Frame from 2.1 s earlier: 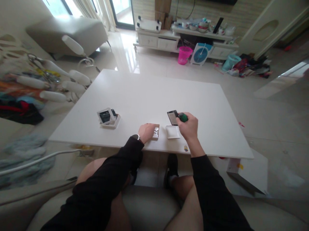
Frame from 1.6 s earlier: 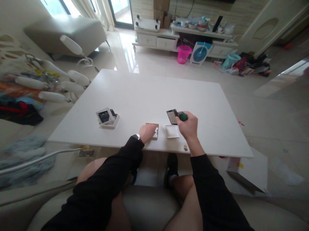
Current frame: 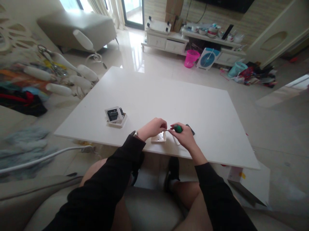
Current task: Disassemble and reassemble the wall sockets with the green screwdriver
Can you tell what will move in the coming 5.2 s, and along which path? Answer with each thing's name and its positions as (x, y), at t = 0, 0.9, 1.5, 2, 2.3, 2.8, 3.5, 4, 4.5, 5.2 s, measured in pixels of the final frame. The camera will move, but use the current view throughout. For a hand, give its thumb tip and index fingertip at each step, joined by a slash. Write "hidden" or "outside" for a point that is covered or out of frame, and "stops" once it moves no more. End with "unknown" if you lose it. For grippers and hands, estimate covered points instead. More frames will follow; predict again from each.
green screwdriver: (179, 130) (181, 131) (186, 131) (190, 131) (193, 130) (186, 137) (185, 134) (183, 136) (176, 138) (180, 136)
white socket module with dark frame: (190, 130) (187, 127) (185, 127) (186, 128) (186, 121) (182, 120) (185, 120) (181, 120) (169, 126) (163, 134)
beige socket back box: (159, 136) (159, 136) (161, 134) (162, 134) (162, 135) (161, 136) (158, 135) (161, 136) (162, 140) (162, 142)
left hand: (165, 130)/(166, 131) (159, 127)/(160, 124) (152, 129)/(157, 125) (153, 130)/(157, 129) (154, 129)/(159, 129) (153, 129)/(155, 129) (151, 132)/(152, 130) (154, 132)/(154, 129) (169, 135)/(173, 118) (160, 142)/(163, 132)
right hand: (170, 130)/(170, 128) (179, 133)/(177, 132) (183, 133)/(184, 131) (185, 133)/(189, 127) (188, 121)/(189, 121) (191, 119)/(187, 122) (195, 119)/(187, 120) (189, 120)/(186, 123) (175, 124)/(174, 129) (177, 122)/(177, 126)

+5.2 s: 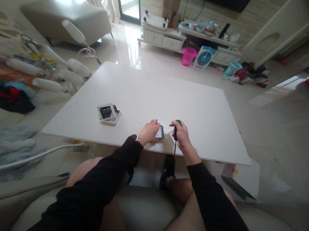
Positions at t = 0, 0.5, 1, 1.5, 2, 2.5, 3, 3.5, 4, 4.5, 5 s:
green screwdriver: (176, 134) (183, 128) (186, 121) (185, 121) (191, 120) (193, 119) (192, 120) (186, 118) (182, 118) (179, 119) (180, 119)
small dark screw: (175, 134) (175, 134) (175, 134) (175, 134) (176, 132) (168, 130) (167, 130) stops
left hand: (156, 140)/(159, 130) (158, 140)/(159, 131) (160, 140)/(160, 131) (160, 141)/(160, 131) (162, 139)/(163, 126) (167, 133)/(169, 128) (168, 130)/(167, 132) (166, 133)/(164, 134) (167, 135)/(166, 132) (155, 140)/(159, 130) (158, 142)/(161, 130)
right hand: (173, 120)/(173, 124) (180, 119)/(180, 121) (183, 116)/(186, 113) (181, 117)/(184, 114) (190, 114)/(193, 112) (199, 112)/(199, 110) (197, 112)/(198, 110) (185, 115)/(191, 106) (181, 117)/(188, 111) (177, 119)/(185, 112) (177, 120)/(184, 113)

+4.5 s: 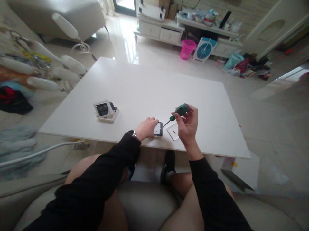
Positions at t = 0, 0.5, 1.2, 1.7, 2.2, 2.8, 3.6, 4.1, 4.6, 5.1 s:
green screwdriver: (177, 114) (177, 114) (177, 115) (179, 115) (178, 115) (177, 115) (174, 114) (170, 115) (173, 117) (176, 119)
left hand: (154, 136)/(158, 126) (157, 138)/(160, 126) (160, 138)/(160, 127) (161, 135)/(163, 124) (160, 135)/(163, 124) (160, 135)/(164, 123) (163, 137)/(163, 125) stops
right hand: (175, 114)/(183, 107) (175, 115)/(182, 107) (174, 115)/(182, 108) (176, 116)/(185, 108) (174, 116)/(183, 109) (174, 117)/(182, 109) (171, 116)/(177, 107) (166, 118)/(171, 110) unknown

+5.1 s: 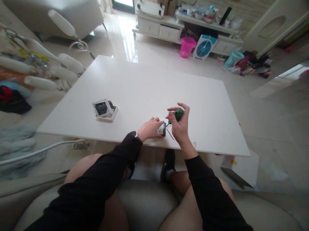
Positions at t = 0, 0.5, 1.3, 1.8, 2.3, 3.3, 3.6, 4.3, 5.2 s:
right hand: (170, 112)/(176, 106) (171, 112)/(178, 109) (175, 111)/(172, 105) (173, 111)/(174, 106) (176, 110)/(176, 104) (173, 111)/(177, 106) (168, 112)/(174, 112) (167, 112)/(172, 113) (170, 111)/(176, 113)

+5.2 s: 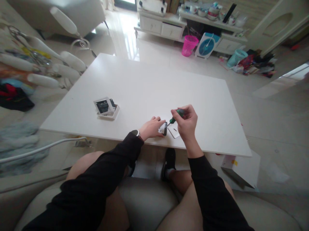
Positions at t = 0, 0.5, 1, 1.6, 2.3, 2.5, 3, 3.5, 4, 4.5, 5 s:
green screwdriver: (176, 117) (178, 119) (177, 117) (175, 116) (173, 115) (174, 116) (174, 116) (175, 115) (187, 112) (180, 115) (191, 111)
right hand: (171, 109)/(177, 112) (170, 111)/(179, 115) (173, 110)/(173, 115) (170, 112)/(177, 113) (168, 114)/(175, 112) (166, 115)/(179, 114) (171, 115)/(172, 110) (168, 116)/(179, 114) (184, 107)/(190, 107) (177, 111)/(180, 110) (192, 104)/(196, 105)

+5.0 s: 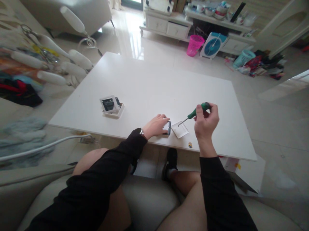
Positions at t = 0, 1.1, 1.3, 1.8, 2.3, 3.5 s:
green screwdriver: (196, 112) (198, 112) (198, 112) (194, 110) (194, 109) (184, 112)
small dark screw: (180, 126) (170, 123) (170, 123) (170, 123) (170, 123) (165, 125)
left hand: (167, 131)/(169, 121) (171, 124)/(171, 126) (171, 124)/(171, 126) (171, 125)/(171, 126) (172, 125)/(172, 126) (163, 135)/(166, 124)
right hand: (198, 105)/(202, 106) (210, 103)/(208, 108) (208, 103)/(207, 107) (197, 108)/(201, 97) (192, 109)/(203, 101) (179, 113)/(190, 103)

